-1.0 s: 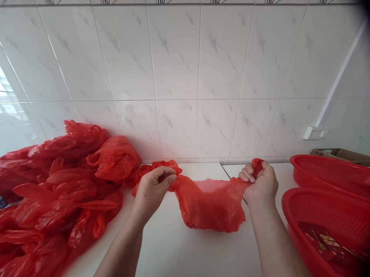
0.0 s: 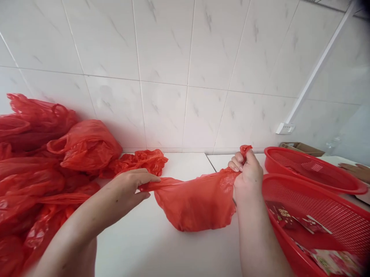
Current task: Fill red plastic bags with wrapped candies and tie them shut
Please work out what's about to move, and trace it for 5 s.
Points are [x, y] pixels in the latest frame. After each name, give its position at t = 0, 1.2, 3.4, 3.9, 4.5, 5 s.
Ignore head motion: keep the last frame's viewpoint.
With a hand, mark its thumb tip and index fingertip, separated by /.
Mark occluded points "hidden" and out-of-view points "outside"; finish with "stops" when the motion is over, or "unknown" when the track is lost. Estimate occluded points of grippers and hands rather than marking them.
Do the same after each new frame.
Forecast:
red plastic bag: [197, 202] [185, 215] outside outside outside outside
left hand: [151, 188]/[154, 185] [179, 181]/[180, 185] [12, 183]/[55, 161] outside [87, 161]/[90, 152] [144, 150]/[144, 148]
right hand: [245, 147]/[245, 154] [190, 170]/[190, 187] unknown

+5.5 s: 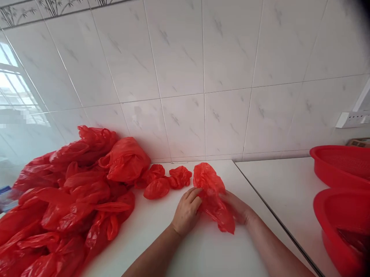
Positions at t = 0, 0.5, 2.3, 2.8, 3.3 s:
red plastic bag: [213, 195] [212, 186] [212, 210] [214, 218] [211, 216]
left hand: [198, 206]/[201, 205] [186, 195]/[189, 195] [197, 223]/[196, 233] [204, 231]/[212, 238] [193, 205]/[199, 204]

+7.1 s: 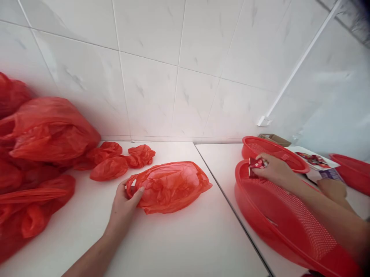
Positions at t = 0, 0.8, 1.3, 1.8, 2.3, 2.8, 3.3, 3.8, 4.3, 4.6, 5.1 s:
red plastic bag: [169, 187] [162, 188] [165, 188] [167, 188] [157, 191] [164, 196] [177, 174] [179, 179] [186, 191] [185, 192] [180, 189]
handful of red and pink wrapped candies: [256, 165] [167, 192] [167, 192] [167, 192] [167, 192] [167, 192] hidden hidden hidden hidden hidden
small bunch of wrapped candies: hidden hidden hidden [250, 174] [143, 190] [143, 190] hidden hidden hidden hidden hidden
right hand: [252, 171]/[253, 168] [207, 164]/[205, 160] [311, 174]/[313, 174] [248, 176]/[254, 179] [183, 173]/[180, 173] [197, 190]/[196, 190] [214, 147]/[208, 147] [214, 137]/[205, 133] [181, 150]/[191, 165] [185, 148]/[183, 168] [180, 162]/[174, 153]

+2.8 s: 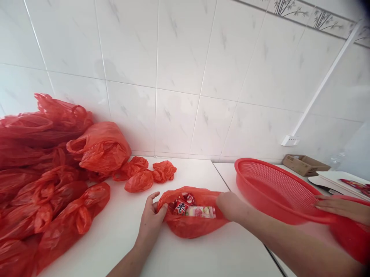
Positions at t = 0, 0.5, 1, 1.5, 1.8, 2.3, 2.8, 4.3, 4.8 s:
red plastic bag: [192, 212] [205, 191] [210, 197] [218, 209] [214, 211] [209, 207] [211, 208] [36, 193] outside
knotted red bag of candies: hidden hidden [29, 259] [29, 259] [29, 259] [29, 259] [29, 259] [29, 259] outside
left hand: [167, 201]/[160, 192] [177, 163]/[176, 165] [192, 157]/[189, 162] [211, 170]/[211, 159] [199, 179]/[203, 185] [196, 175]/[195, 182] [192, 194]/[196, 198] [11, 195]/[21, 177] [67, 250]/[56, 225]
right hand: [220, 212]/[220, 211] [238, 167]/[232, 167] [239, 158]/[229, 153] [210, 169]/[219, 184] [213, 167]/[212, 186] [207, 180]/[201, 171] [210, 171]/[204, 169] [208, 186]/[206, 185] unknown

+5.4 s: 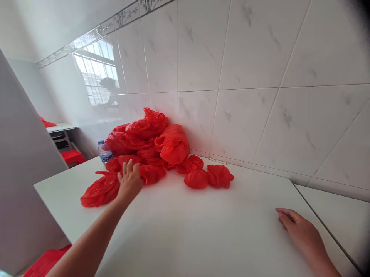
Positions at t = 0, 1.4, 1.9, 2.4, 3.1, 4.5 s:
red plastic bag: [220, 176] [264, 203] [274, 200] [281, 215] [253, 198] [261, 212]
left hand: [138, 176]/[140, 166] [217, 192]/[219, 193] [238, 211]/[243, 213] [298, 273]/[288, 239] [228, 191]/[222, 187] [255, 212]/[271, 213]
right hand: [280, 214]/[276, 212] [333, 222]/[336, 224] [259, 204]/[255, 205] [296, 210]/[274, 220] [294, 214]/[293, 214] [266, 238]/[258, 224]

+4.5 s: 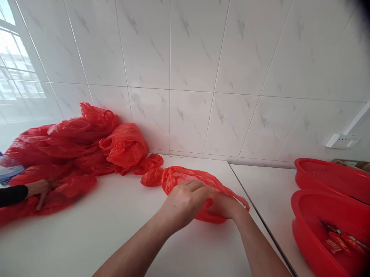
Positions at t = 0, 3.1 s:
handful of red and orange wrapped candies: [341, 241] [326, 197]
left hand: [195, 192]/[205, 189] [210, 223]/[222, 217]
right hand: [209, 210]/[204, 202] [322, 202]/[315, 198]

